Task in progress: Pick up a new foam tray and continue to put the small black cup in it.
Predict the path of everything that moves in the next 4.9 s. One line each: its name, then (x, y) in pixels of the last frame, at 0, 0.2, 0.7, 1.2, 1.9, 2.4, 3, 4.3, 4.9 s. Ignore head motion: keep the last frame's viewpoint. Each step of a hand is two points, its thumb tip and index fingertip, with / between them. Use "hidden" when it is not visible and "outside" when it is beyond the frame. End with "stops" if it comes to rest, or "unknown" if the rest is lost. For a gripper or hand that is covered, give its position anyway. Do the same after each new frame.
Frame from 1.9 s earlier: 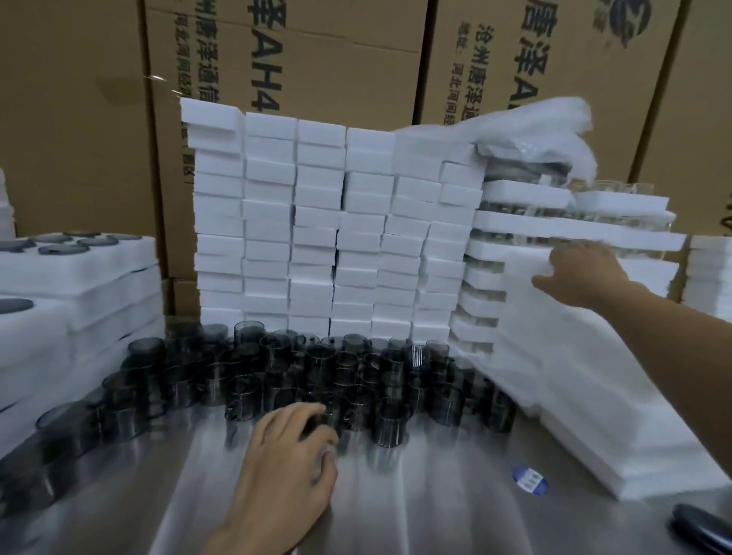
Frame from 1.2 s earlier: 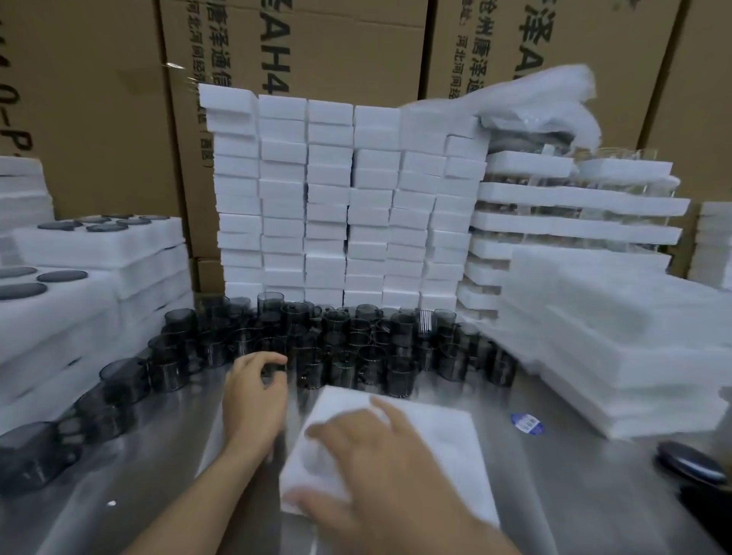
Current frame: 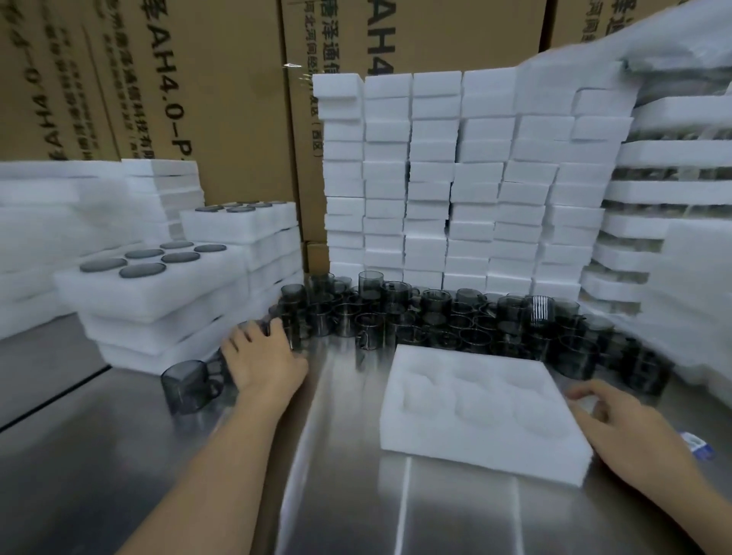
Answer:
small black glass cup: (186, 386) (186, 386) (186, 386) (263, 367) (417, 330) (512, 341) (526, 347) (529, 357) (519, 350)
left hand: (298, 354)/(275, 332) (305, 349)/(288, 316) (284, 340)/(270, 335) (310, 359)/(296, 313) (430, 346)/(439, 301) (510, 368)/(480, 296) (490, 305)/(528, 324) (497, 351)/(495, 313) (488, 338)/(495, 326)
right hand: (561, 398)/(569, 404) (561, 398)/(567, 403) (561, 398)/(562, 408) (561, 400)/(563, 411) (557, 353)/(551, 340) (517, 369)/(528, 314) (506, 382)/(549, 307) (563, 345)/(497, 334) (545, 340)/(481, 363)

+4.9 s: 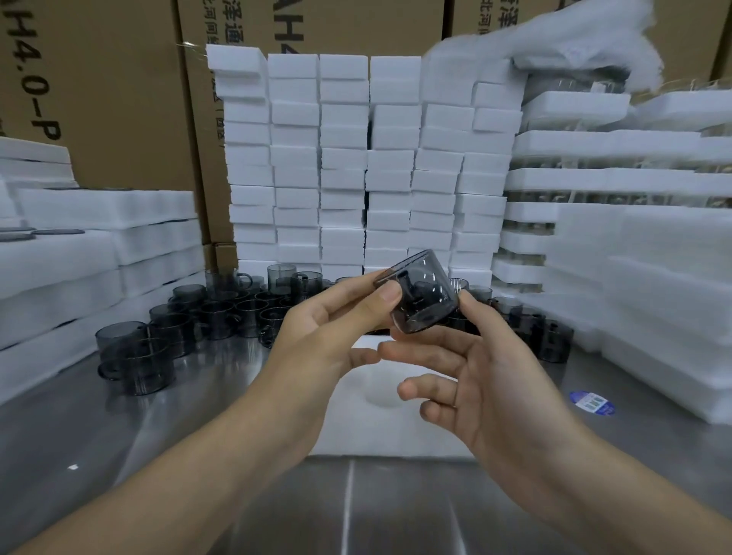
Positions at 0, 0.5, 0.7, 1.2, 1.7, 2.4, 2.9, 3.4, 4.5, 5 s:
white foam tray with six pockets: (391, 397) (391, 397) (391, 397) (389, 399) (384, 449) (385, 448) (383, 445) (388, 440) (392, 432) (394, 433)
small black glass cup: (419, 291) (411, 305) (407, 320) (498, 305) (498, 331) (475, 381) (466, 385) (459, 385) (446, 392) (427, 381)
left hand: (390, 292)/(402, 287) (413, 301)/(408, 281) (410, 316)/(407, 289) (374, 366)/(370, 339) (374, 403)/(386, 362) (374, 404)/(389, 358) (374, 397)/(385, 356) (373, 385)/(370, 353) (368, 376)/(367, 348) unknown
right hand: (453, 293)/(390, 332) (429, 293)/(393, 309) (428, 323)/(406, 297) (487, 297)/(490, 282) (478, 319)/(481, 286) (430, 375)/(422, 337) (437, 387)/(422, 358) (438, 371)/(421, 346) (425, 382)/(415, 320) (416, 396)/(397, 340)

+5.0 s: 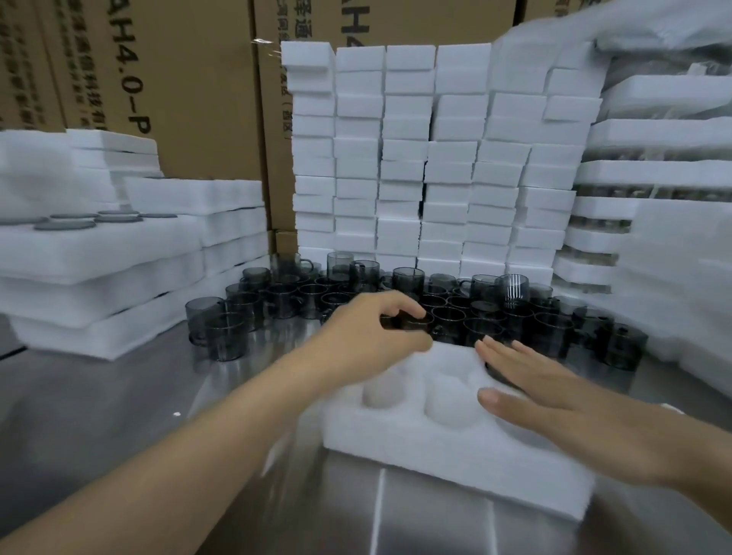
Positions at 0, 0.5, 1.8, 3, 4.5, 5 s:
white foam tray with six pockets: (455, 418) (459, 416) (463, 403) stops
small black glass cup: (228, 335) hidden (492, 279) (489, 285) (484, 270) (486, 281)
right hand: (478, 385)/(458, 331) (481, 380)/(463, 337) (509, 319)/(504, 265) (474, 326)/(514, 280) (519, 269)/(452, 304) (494, 290)/(480, 291)

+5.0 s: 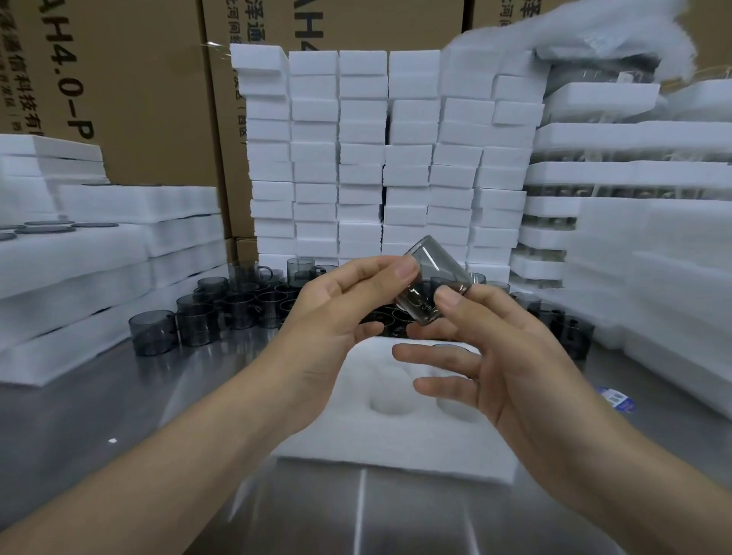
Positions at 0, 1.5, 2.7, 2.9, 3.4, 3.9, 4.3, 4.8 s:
white foam tray with six pockets: (397, 406) (365, 424) (366, 422) (366, 422) (467, 410) stops
small black glass cup: (430, 279) (365, 349) (375, 372) (362, 371) (405, 355) stops
small black glass cup: (153, 332) (153, 332) (153, 332) (153, 332) (152, 329) (152, 328) (152, 327) (228, 339)
left hand: (404, 273)/(410, 277) (419, 339)/(380, 332) (415, 376)/(397, 330) (413, 370)/(398, 337) (205, 326)/(198, 304) (208, 339)/(189, 316) (210, 323)/(188, 322) (261, 332)/(235, 352)
right hand: (434, 288)/(427, 290) (428, 377)/(437, 399) (425, 403)/(432, 397) (427, 404)/(433, 398) (510, 376)/(496, 382) (509, 375)/(510, 393) (509, 378)/(503, 393) (508, 377)/(496, 390)

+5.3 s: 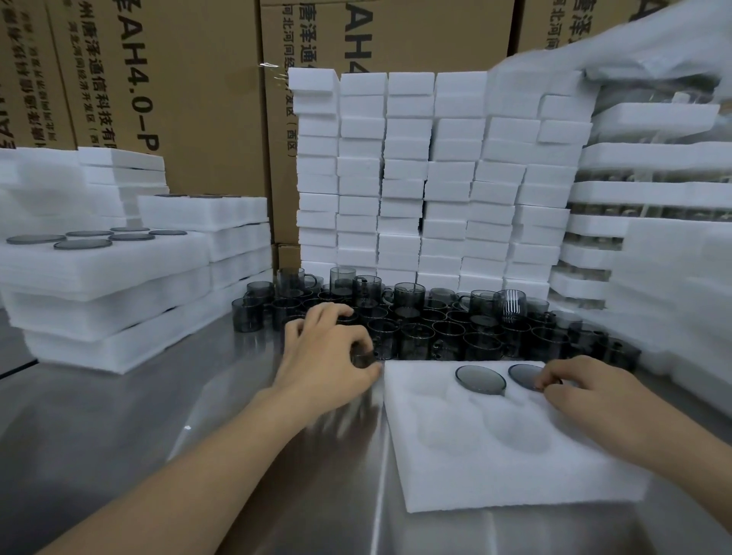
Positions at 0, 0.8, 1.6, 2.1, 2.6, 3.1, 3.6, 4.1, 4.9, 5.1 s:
white foam tray with six pockets: (510, 430) (494, 418) (472, 410) stops
small black glass cup: (359, 349) (378, 303) (498, 284) (474, 273) (461, 286) (491, 308) (508, 307) (507, 318) (509, 321) (508, 313)
left hand: (382, 361)/(371, 353) (398, 322)/(381, 274) (463, 298)/(439, 224) (431, 245)/(476, 283) (425, 254)/(468, 294) (460, 294)/(457, 276) (447, 285)/(470, 287) (451, 285)/(470, 296) (457, 276)/(471, 295) (451, 267)/(471, 283)
right hand: (552, 396)/(539, 410) (539, 394)/(535, 401) (506, 374)/(514, 263) (495, 388)/(500, 267) (482, 387)/(497, 268) (485, 336)/(492, 305) (521, 301)/(457, 324) (513, 304)/(457, 328) (475, 340)/(506, 301) (515, 305)/(468, 318)

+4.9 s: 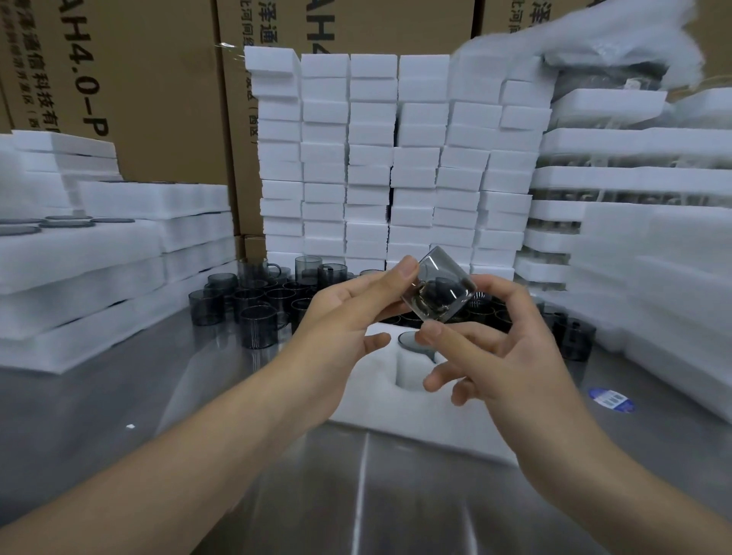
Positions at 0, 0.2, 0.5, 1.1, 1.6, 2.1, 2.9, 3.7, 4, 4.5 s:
small black glass cup: (438, 285) (437, 275) (427, 280) (436, 276) (432, 290) (437, 310) (498, 301) (378, 316) (369, 323) (366, 336)
left hand: (407, 253)/(425, 274) (400, 244)/(425, 262) (403, 246)/(425, 266) (399, 244)/(423, 259) (404, 250)/(417, 277) (421, 288)/(419, 285) (379, 292)/(381, 308) (391, 337)/(375, 288) (380, 343)/(375, 291) (373, 350)/(371, 310)
right hand: (426, 318)/(459, 279) (463, 280)/(422, 298) (446, 283)/(427, 294) (479, 272)/(422, 316) (440, 307)/(436, 301) (438, 304)/(436, 291) (505, 265)/(469, 281) (459, 341)/(456, 338) (455, 360)/(454, 355) (457, 360)/(454, 354)

